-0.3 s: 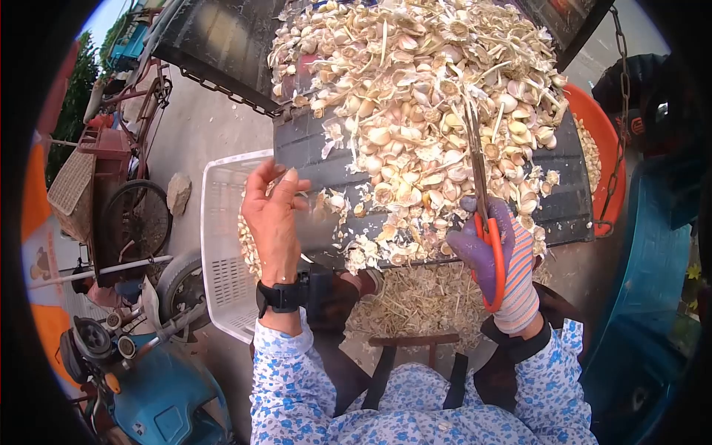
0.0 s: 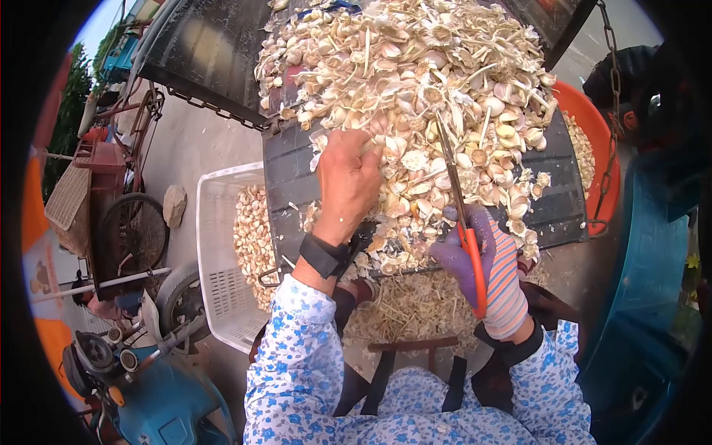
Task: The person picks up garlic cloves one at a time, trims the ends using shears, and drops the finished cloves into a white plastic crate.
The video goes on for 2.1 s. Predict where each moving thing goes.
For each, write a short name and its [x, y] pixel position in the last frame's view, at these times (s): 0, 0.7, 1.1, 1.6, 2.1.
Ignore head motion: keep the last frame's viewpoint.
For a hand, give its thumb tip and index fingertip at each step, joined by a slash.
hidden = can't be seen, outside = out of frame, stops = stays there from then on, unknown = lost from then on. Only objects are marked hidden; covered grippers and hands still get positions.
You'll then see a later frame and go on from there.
orange-handled shears: [463, 216] [430, 251] [430, 260] [421, 261] [473, 210]
pale garlic clove: hidden [376, 211] [368, 213] [363, 219] hidden
left hand: [371, 146]/[363, 137] [388, 219]/[381, 198] [378, 219]/[372, 206] [372, 226]/[365, 212] [351, 178]/[351, 161]
right hand: [438, 251]/[449, 218] [434, 272]/[435, 245] [419, 297]/[425, 254] [412, 292]/[418, 259] [439, 238]/[447, 205]

